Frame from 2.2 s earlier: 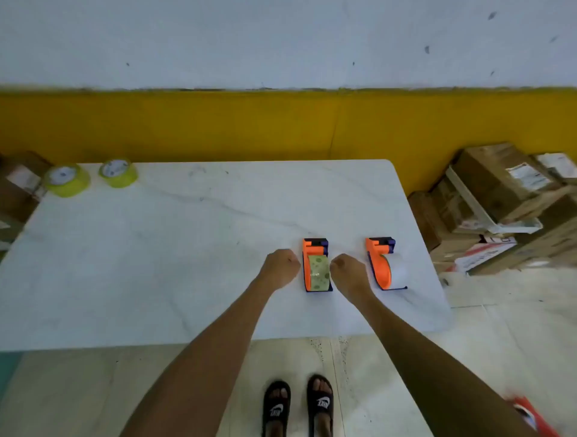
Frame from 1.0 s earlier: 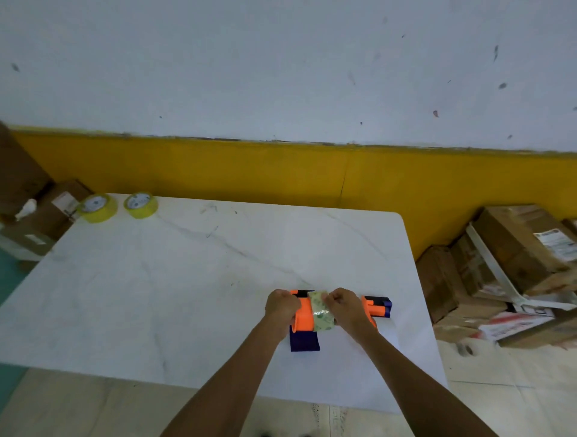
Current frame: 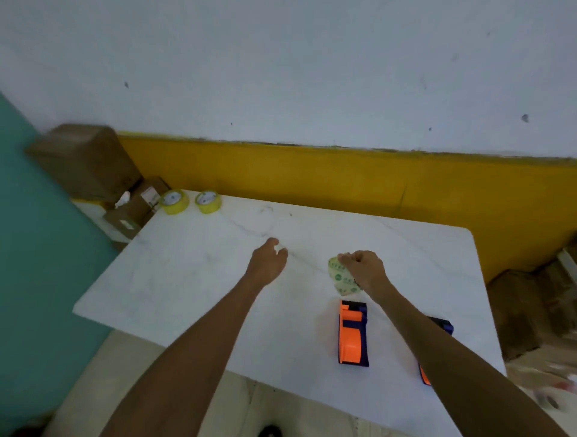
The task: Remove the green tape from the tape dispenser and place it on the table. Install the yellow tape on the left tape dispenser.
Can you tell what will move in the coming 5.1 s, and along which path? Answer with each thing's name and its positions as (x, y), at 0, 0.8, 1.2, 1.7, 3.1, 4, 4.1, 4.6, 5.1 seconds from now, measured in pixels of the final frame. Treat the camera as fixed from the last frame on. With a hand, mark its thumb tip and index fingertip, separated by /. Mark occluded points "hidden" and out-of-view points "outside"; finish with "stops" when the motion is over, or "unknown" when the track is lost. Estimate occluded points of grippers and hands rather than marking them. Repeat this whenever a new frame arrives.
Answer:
green patterned tape roll: (343, 276) (220, 218) (226, 207) (240, 201) (241, 207) stops
yellow tape roll: (208, 201) (208, 201) (208, 201) (208, 201) (205, 197) (211, 181) (212, 183) (235, 203) (249, 229)
left hand: (285, 249)/(280, 244) (161, 219)/(164, 216) (166, 217)/(171, 215) (208, 205)/(213, 202) (204, 200)/(204, 196) (201, 170)/(206, 174) (202, 173)/(208, 176) (223, 189)/(228, 193) (241, 220)/(244, 224)
right hand: (341, 254)/(347, 269) (218, 214)/(220, 220) (217, 211)/(219, 210) (231, 207)/(232, 203) (239, 200)/(240, 198) (202, 170)/(204, 181) (203, 173)/(207, 183) (227, 191)/(235, 204) (239, 217)/(247, 231)

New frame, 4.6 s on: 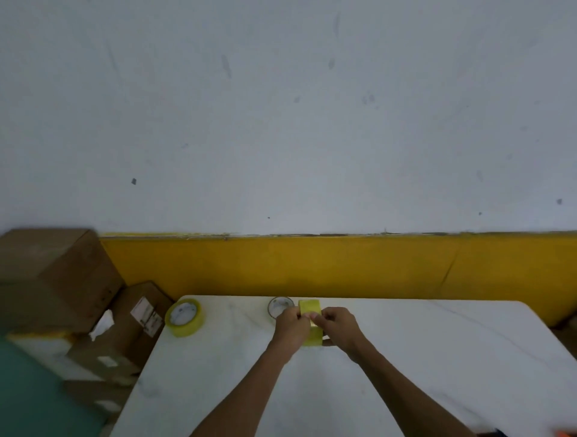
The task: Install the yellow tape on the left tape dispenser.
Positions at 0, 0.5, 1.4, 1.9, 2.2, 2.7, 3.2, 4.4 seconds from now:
yellow tape roll: (311, 323) (364, 368) outside outside outside outside outside outside
left hand: (307, 311)/(306, 313) (366, 362)/(361, 364) outside outside outside outside outside outside
right hand: (311, 313)/(317, 326) (367, 360)/(378, 378) outside outside outside outside outside outside

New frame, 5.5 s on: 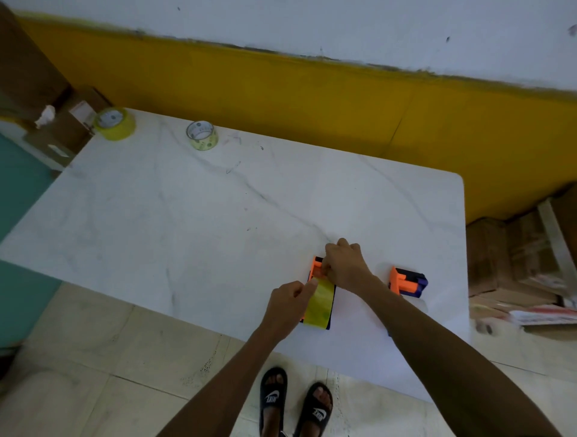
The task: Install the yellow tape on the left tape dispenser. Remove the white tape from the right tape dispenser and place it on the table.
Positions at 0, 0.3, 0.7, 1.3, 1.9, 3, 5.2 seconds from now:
yellow tape roll: (319, 303) (315, 292) (314, 293) (310, 302) (311, 286) (316, 258) (313, 293)
white tape roll: (417, 305) (417, 305) (417, 305) (417, 305) (417, 305) (417, 305) (402, 315)
orange and blue tape dispenser: (319, 291) (317, 287) (320, 287) (317, 292) (324, 274) (320, 249) (315, 281)
orange and blue tape dispenser: (405, 290) (405, 290) (405, 290) (405, 290) (405, 290) (405, 290) (408, 306)
left hand: (317, 280)/(299, 302) (334, 303)/(305, 299) (333, 310)/(298, 290) (328, 320)/(292, 299) (315, 305)/(302, 290) (332, 272)/(309, 264) (399, 324)/(403, 329)
right hand: (329, 266)/(331, 265) (327, 261)/(331, 267) (333, 257)/(335, 261) (365, 239)/(363, 238) (357, 238)/(359, 246) (344, 270)/(316, 273) (425, 323)/(425, 323)

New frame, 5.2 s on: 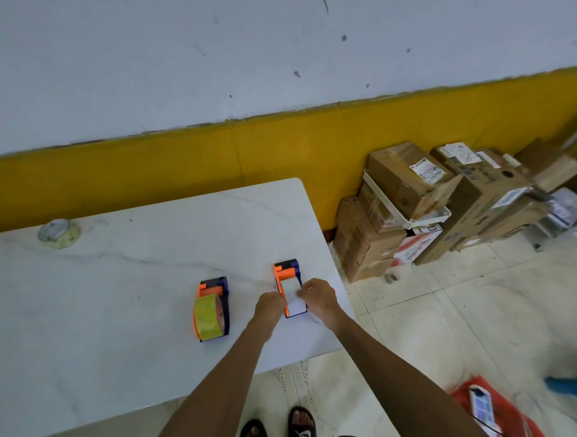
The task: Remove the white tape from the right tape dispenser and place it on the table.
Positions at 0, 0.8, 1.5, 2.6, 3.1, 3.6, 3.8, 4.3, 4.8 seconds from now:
white tape roll: (293, 296) (290, 281) (315, 269) (229, 270) (119, 301) (4, 327) outside outside outside
left hand: (282, 302)/(288, 304) (278, 281)/(284, 282) (282, 300)/(287, 300) (220, 269)/(219, 278) (106, 301)/(106, 309) outside outside outside outside
right hand: (298, 291)/(300, 291) (296, 273)/(293, 270) (321, 261)/(318, 258) (236, 260)/(233, 257) (125, 289)/(122, 290) (4, 312)/(9, 311) outside outside outside

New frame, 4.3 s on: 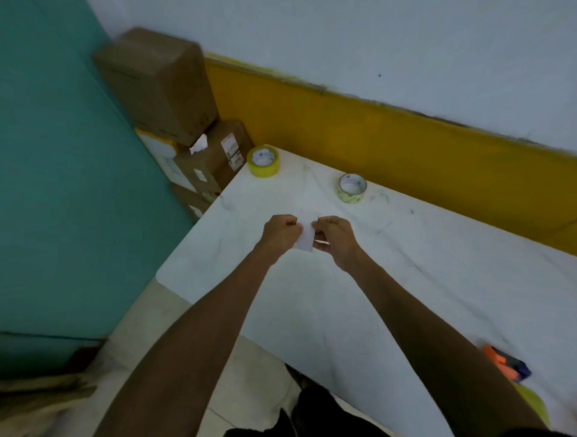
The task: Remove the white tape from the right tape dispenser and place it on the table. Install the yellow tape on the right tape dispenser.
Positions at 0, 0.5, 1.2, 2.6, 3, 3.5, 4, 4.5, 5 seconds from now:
yellow tape roll: (263, 160) (263, 160) (263, 160) (264, 161) (263, 161) (262, 160) (261, 165) (258, 183) (297, 189)
white tape roll: (306, 235) (299, 197) (296, 164) (302, 174) stops
left hand: (299, 228)/(303, 232) (293, 190)/(295, 195) (300, 167)/(296, 172) (262, 180)/(265, 169) (265, 170)/(267, 163) (265, 166)/(264, 166) (260, 162)/(261, 165) (256, 175)/(258, 175) (297, 180)/(297, 185)
right hand: (313, 225)/(313, 226) (307, 190)/(304, 190) (313, 177)/(314, 178) (313, 171)/(312, 171) (314, 172)/(310, 171) (277, 172)/(275, 169) (266, 166)/(264, 165) (261, 175)/(260, 179) (301, 181)/(298, 186)

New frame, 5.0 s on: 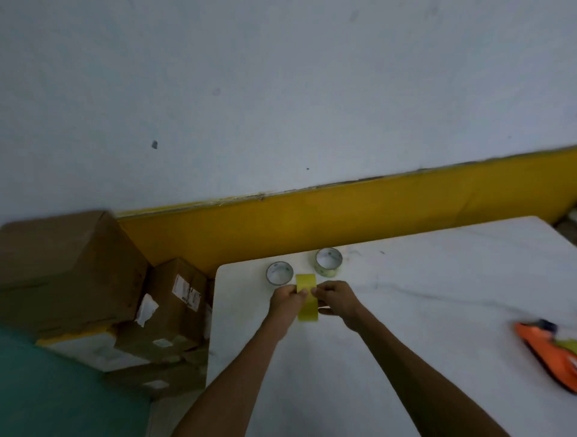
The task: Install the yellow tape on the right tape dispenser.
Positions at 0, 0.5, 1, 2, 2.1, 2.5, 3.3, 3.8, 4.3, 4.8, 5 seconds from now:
yellow tape roll: (307, 297) (490, 335) outside outside outside outside outside outside outside outside outside
left hand: (309, 290)/(311, 295) (479, 318)/(478, 323) outside outside outside outside outside outside outside outside outside
right hand: (313, 289)/(311, 295) (489, 321)/(479, 327) outside outside outside outside outside outside outside outside outside

